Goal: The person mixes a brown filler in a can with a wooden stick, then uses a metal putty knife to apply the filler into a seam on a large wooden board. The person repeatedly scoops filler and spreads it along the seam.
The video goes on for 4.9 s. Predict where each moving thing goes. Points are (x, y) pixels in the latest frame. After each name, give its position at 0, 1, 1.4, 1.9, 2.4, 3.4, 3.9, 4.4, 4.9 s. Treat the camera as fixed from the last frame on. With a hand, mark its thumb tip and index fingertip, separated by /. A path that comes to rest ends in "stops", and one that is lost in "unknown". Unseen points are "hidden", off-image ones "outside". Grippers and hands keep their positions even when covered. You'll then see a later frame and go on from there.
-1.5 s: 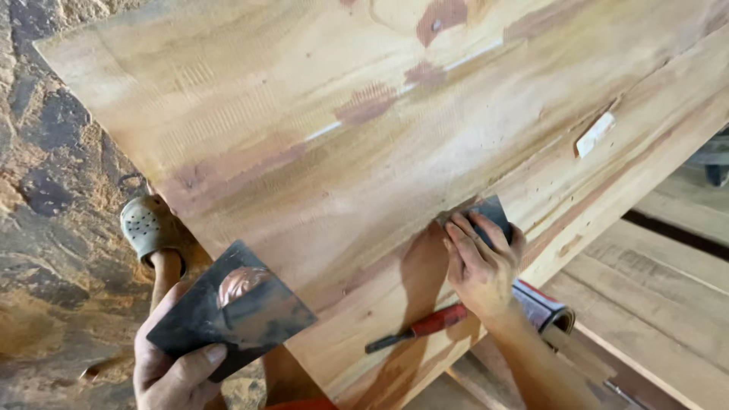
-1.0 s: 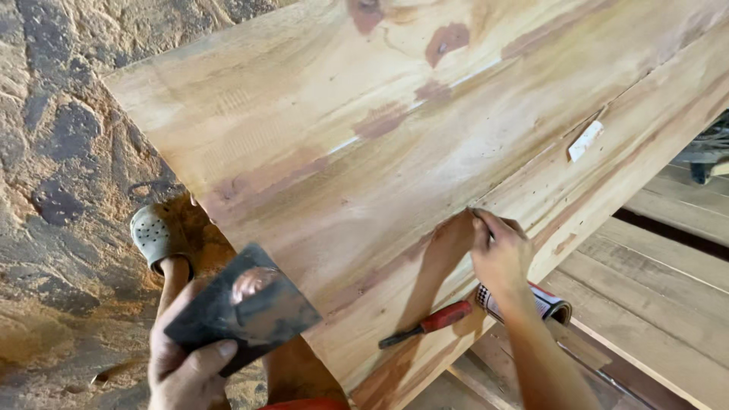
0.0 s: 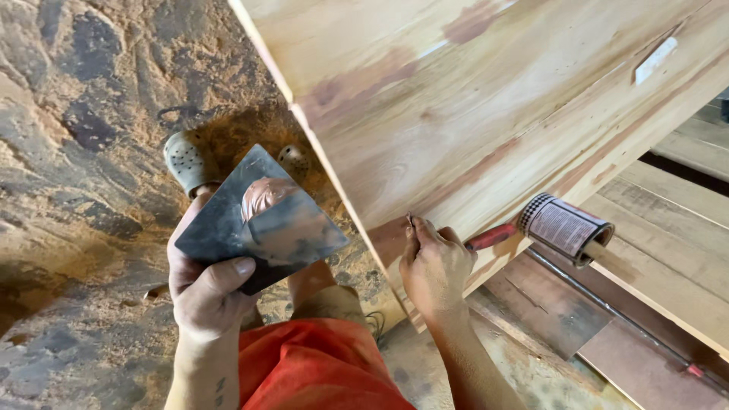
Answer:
wide metal putty knife: (260, 222) (257, 248) (300, 238) (317, 229) (342, 221) (288, 353) outside (503, 405) (530, 405)
small metal putty knife: (411, 225) (472, 192) (504, 165) (512, 164) (458, 177) (374, 329) outside outside (508, 390)
left hand: (237, 264)/(237, 214) (238, 295)/(237, 254) (284, 274)/(282, 225) (304, 263)/(304, 215) (326, 255)/(326, 213) (259, 388)/(281, 329) outside/(451, 408) (506, 402)/(510, 392) (542, 399)/(535, 389)
right hand: (415, 232)/(414, 220) (451, 219)/(447, 206) (465, 194)/(463, 183) (484, 181)/(480, 173) (460, 180)/(460, 169) (393, 323)/(377, 303) outside outside (517, 392)/(515, 383)

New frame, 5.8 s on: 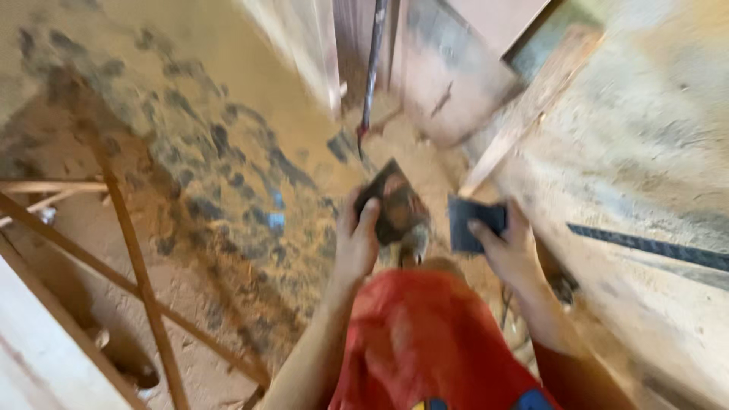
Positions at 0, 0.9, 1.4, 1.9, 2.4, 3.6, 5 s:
wide metal putty knife: (391, 205) (317, 70) (350, 11) outside (365, 25) (324, 38) (49, 374)
small metal putty knife: (475, 224) (326, 85) (351, 12) outside outside hidden (8, 387)
left hand: (374, 206)/(370, 190) (283, 91)/(325, 53) (337, 62)/outside (376, 41)/outside (357, 62)/outside (331, 82)/(320, 37) (73, 352)/(20, 384)
right hand: (472, 229)/(489, 217) (336, 119)/(313, 84) (353, 43)/(337, 2) (375, 14)/outside (386, 25)/outside (314, 22)/outside (16, 378)/outside

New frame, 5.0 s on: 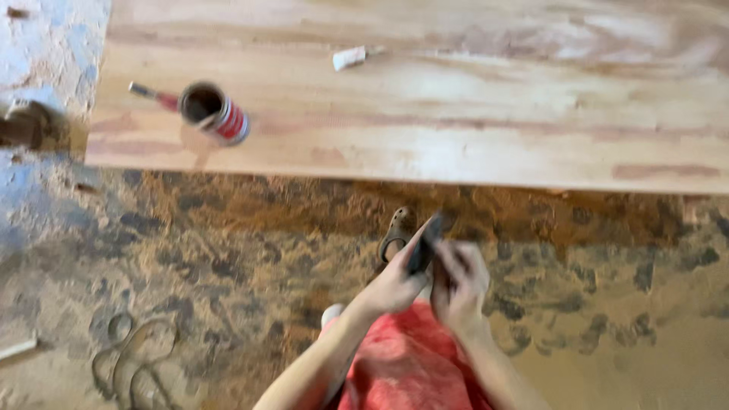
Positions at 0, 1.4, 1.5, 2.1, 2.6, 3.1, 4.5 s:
wide metal putty knife: (423, 244) (386, 85) (397, 84) (415, 37) (423, 34) (422, 50) (394, 26)
small metal putty knife: (436, 251) (427, 86) (421, 87) (458, 135) (488, 43) (539, 213) (421, 105)
left hand: (422, 277)/(436, 218) (401, 110)/(402, 75) (411, 110)/(394, 78) (428, 71)/(412, 21) (408, 62)/(425, 8) (413, 79)/(424, 25) (411, 51)/outside
right hand: (438, 258)/(438, 242) (437, 73)/(430, 77) (428, 72)/(420, 83) (444, 109)/(441, 105) (476, 38)/(495, 1) (539, 199)/(543, 199) (429, 84)/(423, 81)

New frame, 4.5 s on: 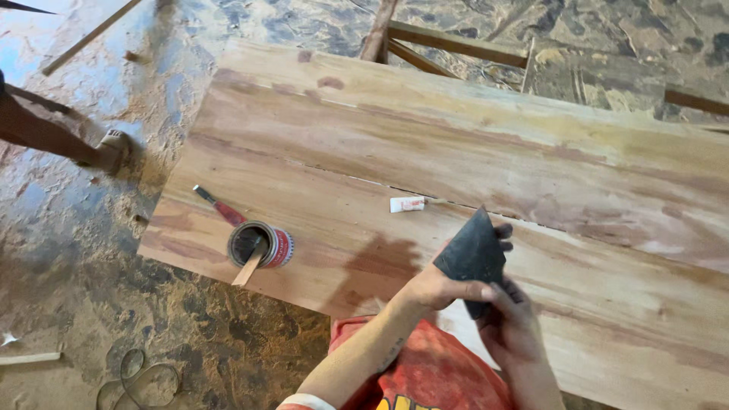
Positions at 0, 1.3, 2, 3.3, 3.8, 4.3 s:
wide metal putty knife: (472, 253) (464, 263) (450, 278) (439, 258) (389, 214) (320, 229)
small metal putty knife: (483, 305) (473, 287) (487, 260) (455, 261) hidden hidden
left hand: (487, 296)/(490, 214) (458, 298)/(497, 217) (434, 296)/(474, 228) (438, 272)/(457, 200) (403, 217)/(395, 174) (313, 243)/(293, 216)
right hand: (496, 287)/(490, 276) (476, 306)/(469, 285) (498, 284)/(502, 261) (483, 257)/(486, 237) unknown

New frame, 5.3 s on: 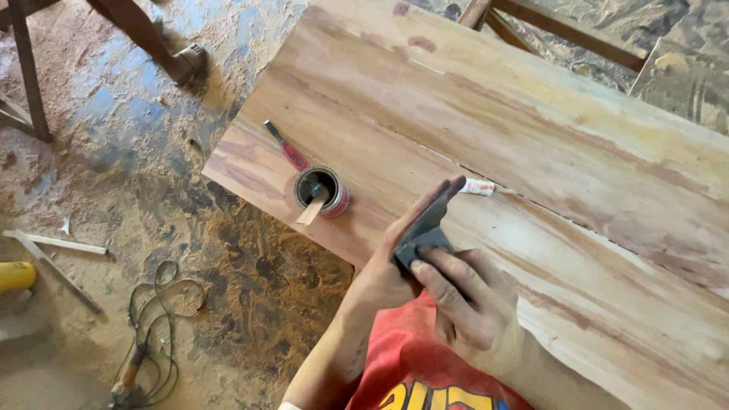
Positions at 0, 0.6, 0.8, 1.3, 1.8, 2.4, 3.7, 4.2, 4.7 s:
wide metal putty knife: (424, 225) (405, 252) (403, 252) (408, 237) (383, 219) (279, 329) (218, 378) outside outside
small metal putty knife: (426, 251) (431, 230) (427, 225) (432, 217) (372, 229) (311, 240) (319, 371) (352, 298) (449, 249)
left hand: (440, 264)/(446, 181) (414, 261)/(430, 194) (407, 268)/(420, 197) (406, 261)/(419, 186) (386, 246)/(385, 175) (304, 337)/(281, 292) (253, 400)/(196, 365) outside outside
right hand: (437, 286)/(420, 259) (451, 263)/(436, 232) (455, 252)/(441, 225) (446, 249)/(436, 224) (402, 250)/(383, 234) (320, 224)/(324, 205) (318, 355)/(300, 329) (348, 297)/(341, 283) (467, 248)/(481, 236)

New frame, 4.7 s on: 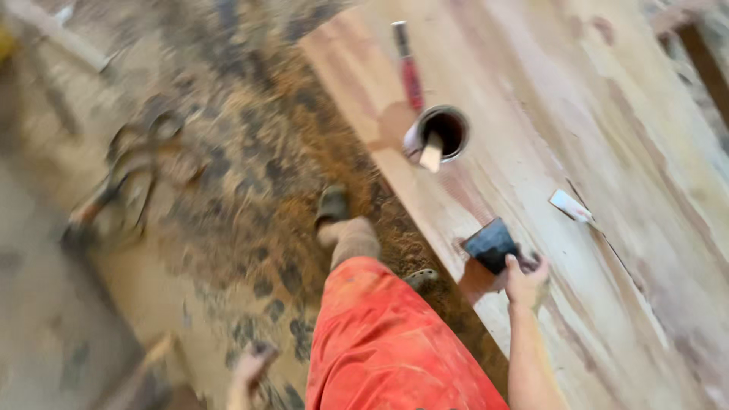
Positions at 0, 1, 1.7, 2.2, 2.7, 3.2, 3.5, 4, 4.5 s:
open can of filler: (436, 134) (455, 143) (478, 154) (438, 141) (437, 139) (461, 121) (468, 120) (465, 128) (460, 143)
wooden mixing stick: (432, 153) (453, 153) (521, 187) (497, 165) (490, 142) (493, 130) (501, 125) (494, 131) (478, 163)
left hand: (283, 336)/(270, 334) (432, 178)/(445, 120) (431, 165)/(473, 134) (402, 147)/(438, 115) (405, 174)/(428, 107) (430, 148)/(462, 96) (442, 141)/(471, 100) (427, 144)/(478, 120) (417, 153)/(473, 151)
right hand: (511, 253)/(529, 248) (438, 174)/(448, 155) (508, 210)/(521, 200) (476, 194)/(492, 180) (466, 172)/(479, 155) (470, 180)/(482, 155) (473, 161)/(484, 144) (469, 170)/(481, 152) (468, 172)/(475, 162)

